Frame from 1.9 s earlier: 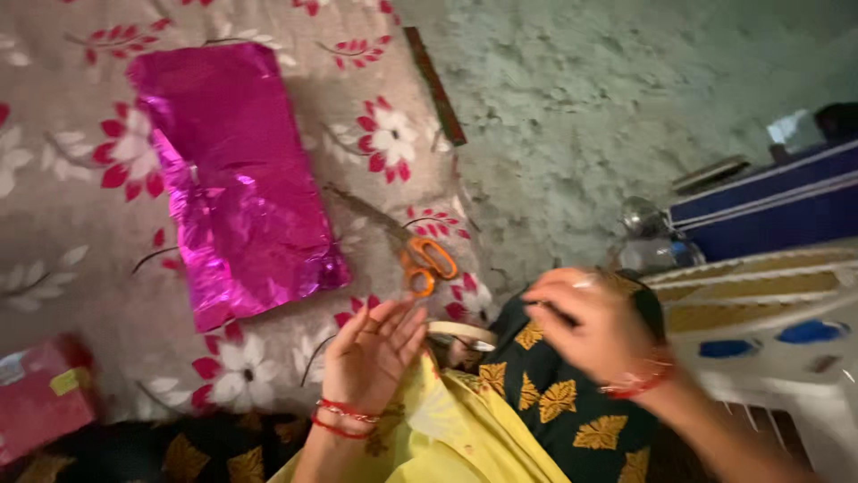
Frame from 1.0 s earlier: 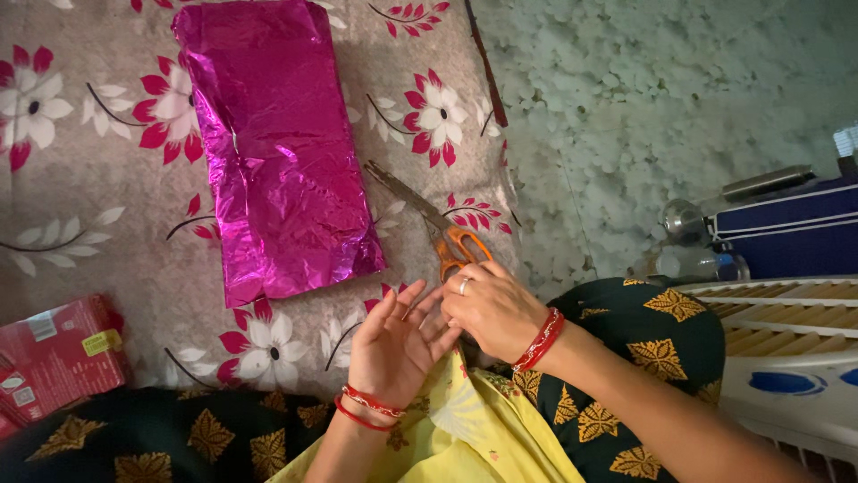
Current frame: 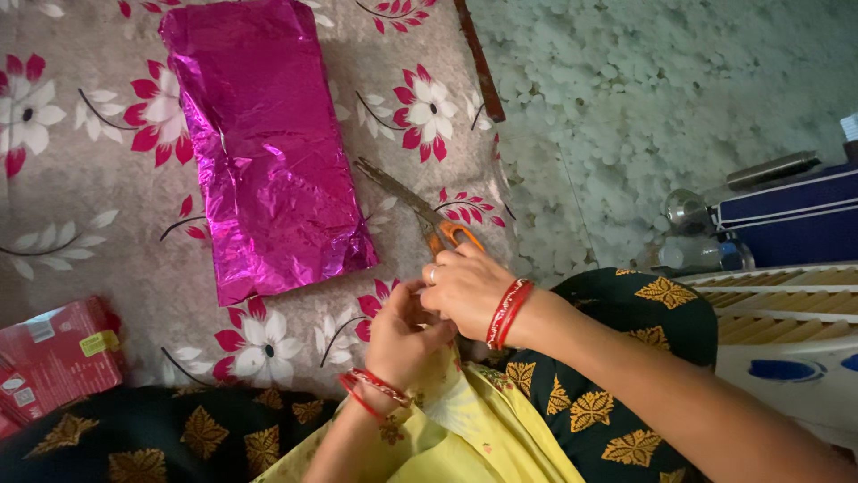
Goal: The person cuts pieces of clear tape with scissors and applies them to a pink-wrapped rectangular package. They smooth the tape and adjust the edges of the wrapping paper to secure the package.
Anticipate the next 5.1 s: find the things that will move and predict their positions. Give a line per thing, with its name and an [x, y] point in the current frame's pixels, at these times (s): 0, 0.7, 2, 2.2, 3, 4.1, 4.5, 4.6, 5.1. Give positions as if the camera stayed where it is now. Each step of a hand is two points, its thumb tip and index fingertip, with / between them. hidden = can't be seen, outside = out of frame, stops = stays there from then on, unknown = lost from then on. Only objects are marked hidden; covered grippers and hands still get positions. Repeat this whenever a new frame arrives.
orange-handled scissors: [429, 217] [429, 217] [429, 217] [429, 217] [495, 235] [456, 405] [443, 396] [441, 394] [436, 389]
left hand: [448, 324]/[433, 284] [439, 311]/[425, 284] [405, 311]/[409, 312] [404, 309]/[409, 312] [400, 304]/[406, 306] [395, 295]/[402, 300] [395, 295]/[407, 298] [395, 295]/[409, 298] [392, 295]/[402, 294]
right hand: [448, 311]/[442, 312] [453, 290]/[459, 283] [501, 351]/[502, 338] [491, 324]/[492, 301] [501, 263]/[481, 268] [479, 431]/[460, 449] [461, 422]/[442, 454] [458, 420]/[439, 451] [445, 417]/[431, 446]

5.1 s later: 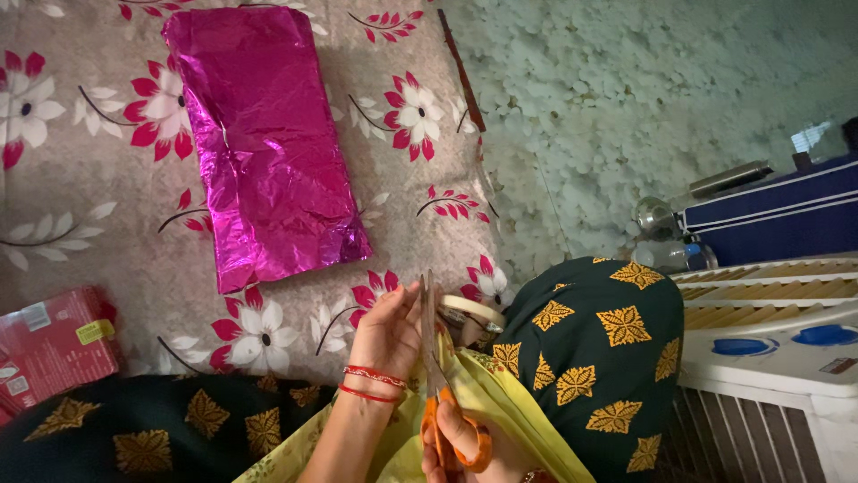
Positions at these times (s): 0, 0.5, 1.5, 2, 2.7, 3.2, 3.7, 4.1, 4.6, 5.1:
orange-handled scissors: [437, 380] [434, 376] [498, 273] [423, 210] [428, 187] stops
roll of clear tape: [471, 315] [471, 315] [471, 315] [471, 315] [467, 313] [467, 295] [475, 290] [473, 282] [466, 245] [457, 240]
left hand: [396, 291]/[405, 291] [397, 290]/[409, 290] [395, 291]/[398, 294] [392, 293]/[393, 296] [397, 295]/[399, 297] [407, 292]/[410, 294] [415, 286]/[418, 287] [411, 281]/[416, 281] [416, 252]/[417, 251] [413, 269]/[414, 269]
right hand: [446, 406]/[432, 436] [441, 409]/[431, 434] [502, 322]/[506, 320] [447, 247]/[452, 216] [470, 327]/[450, 272] [466, 302]/[460, 290] [462, 289]/[470, 296] [460, 286]/[465, 287] [475, 248]/[462, 249] [497, 203]/[489, 217]

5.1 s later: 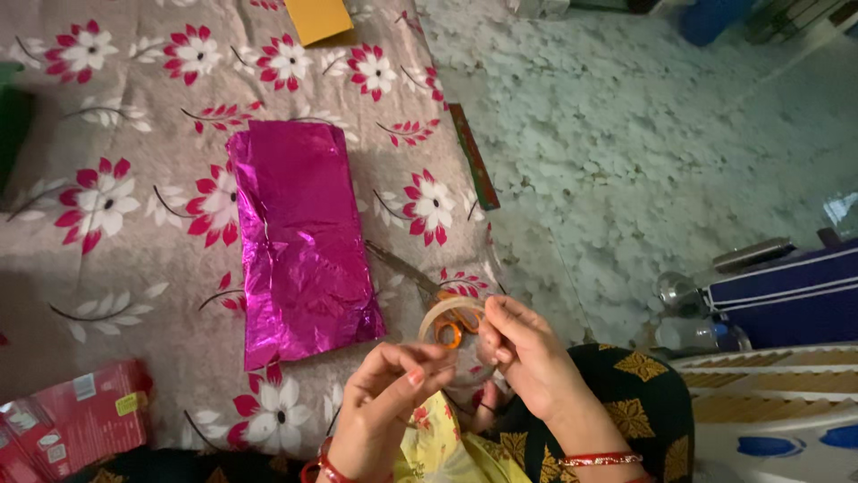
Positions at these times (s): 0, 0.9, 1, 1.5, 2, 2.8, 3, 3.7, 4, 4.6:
roll of clear tape: [459, 338] [449, 236] stops
piece of clear tape: hidden hidden hidden [546, 473] outside outside outside outside outside hidden
left hand: [415, 371]/[417, 370] [402, 389]/[406, 391] [408, 392]/[418, 394] [482, 455]/[506, 447] outside [383, 403]/[424, 393] [362, 388]/[401, 379] [358, 378]/[390, 369] [354, 382]/[385, 368] [373, 395]/[395, 393]
right hand: [496, 302]/[489, 315] [479, 319]/[481, 307] [496, 365]/[504, 363] [561, 453]/[550, 479] outside outside outside outside outside [747, 450]/[762, 417]

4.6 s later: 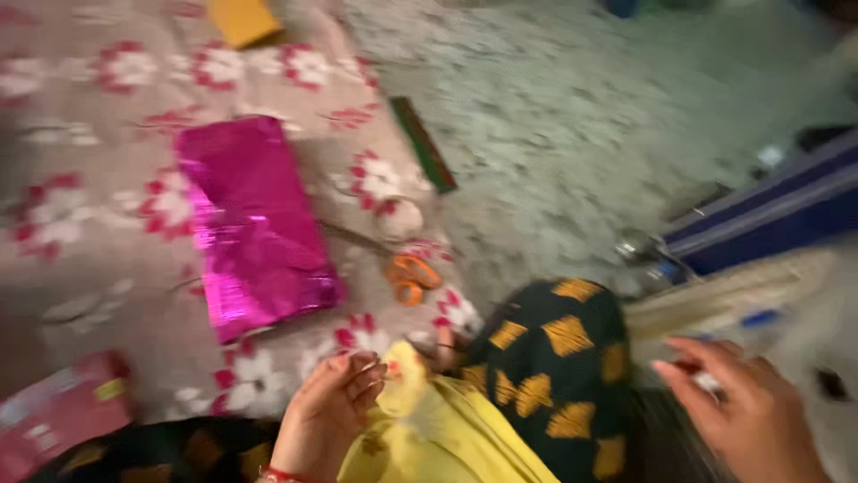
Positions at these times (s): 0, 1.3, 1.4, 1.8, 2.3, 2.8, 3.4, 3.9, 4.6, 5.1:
pink foil-wrapped package: [256, 228] [273, 255] [275, 258] [271, 259] [267, 276] [252, 278] [247, 274] [240, 266] [230, 261] [238, 271]
orange-handled scissors: [386, 254] [351, 214] [355, 218] [367, 230] stops
roll of clear tape: [398, 219] [387, 205] [385, 195] [378, 200] stops
left hand: [329, 365]/[352, 362] [205, 296]/[215, 290] [205, 297]/[214, 291] [205, 288]/[215, 286] [218, 327]/[223, 321] [214, 378]/[205, 345] [212, 368]/[215, 321] [211, 356]/[212, 323] [216, 365]/[243, 314] [223, 364]/[255, 318]
right hand: [655, 364]/[666, 334] [360, 234]/[362, 218] [358, 221]/[362, 207] [296, 223]/[306, 231] [307, 252]/[317, 263] [344, 295]/[329, 271] [345, 292]/[309, 282] [335, 307]/[309, 290] [310, 329]/[281, 312] [321, 303]/[291, 286]

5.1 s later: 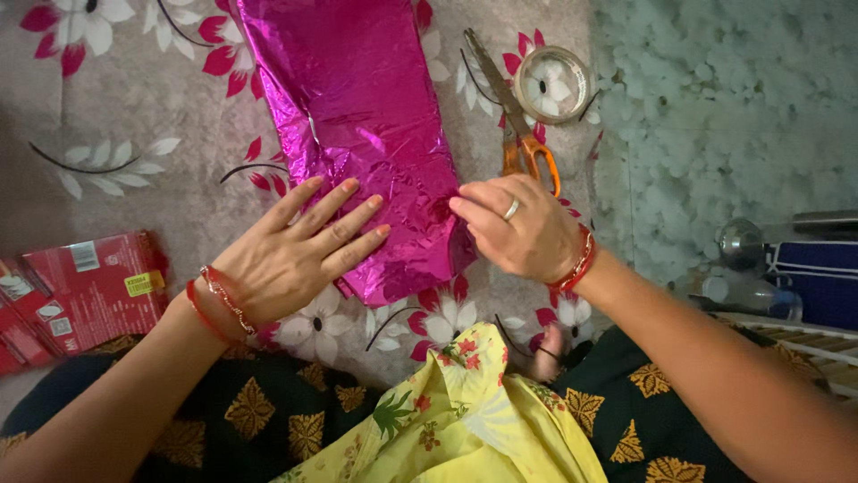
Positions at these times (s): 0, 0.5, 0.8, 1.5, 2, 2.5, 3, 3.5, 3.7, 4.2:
left hand: [335, 265]/[387, 224] [341, 263]/[385, 212] [343, 251]/[383, 201] [365, 226]/[400, 179] [357, 236]/[398, 170] [336, 251]/[293, 179] [357, 254]/[261, 206] [342, 270]/[305, 240] [332, 279]/[330, 257] [327, 277]/[342, 257]
right hand: [472, 230]/[452, 204] [470, 232]/[447, 195] [462, 229]/[444, 194] [450, 221]/[440, 196] [445, 232]/[427, 216] [441, 230]/[420, 220] [435, 244]/[421, 239] [438, 241]/[417, 233] [447, 243]/[423, 231] [448, 255]/[435, 224]

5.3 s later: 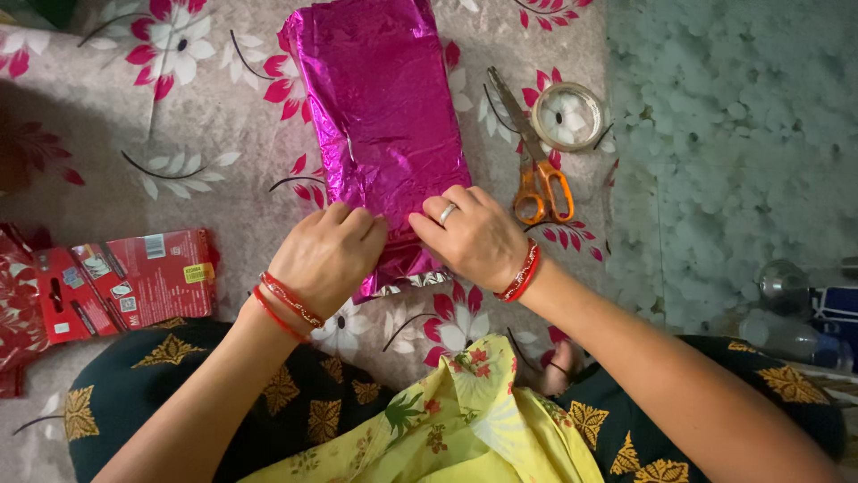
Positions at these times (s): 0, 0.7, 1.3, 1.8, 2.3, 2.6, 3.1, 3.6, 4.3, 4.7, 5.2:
pink foil-wrapped package: [383, 138] [382, 141] [386, 148] [385, 149] [387, 149] [388, 152] [387, 155] [383, 152] [384, 152] [383, 152] [396, 152]
left hand: [370, 249]/[375, 228] [377, 238]/[387, 212] [375, 298]/[326, 252] [382, 303]/[362, 272] [369, 288]/[327, 271] [362, 283]/[346, 286] [391, 244]/[389, 186] [391, 242]/[397, 186] [384, 239]/[400, 189] [389, 239]/[399, 188] [399, 239]/[408, 186]
right hand: [428, 235]/[414, 215] [422, 229]/[409, 207] [416, 249]/[410, 217] [417, 250]/[410, 219] [418, 249]/[410, 220] [419, 249]/[411, 220] [418, 237]/[414, 217] [420, 255]/[411, 212] [472, 229]/[482, 215] [451, 281]/[462, 273] [458, 277]/[474, 272]

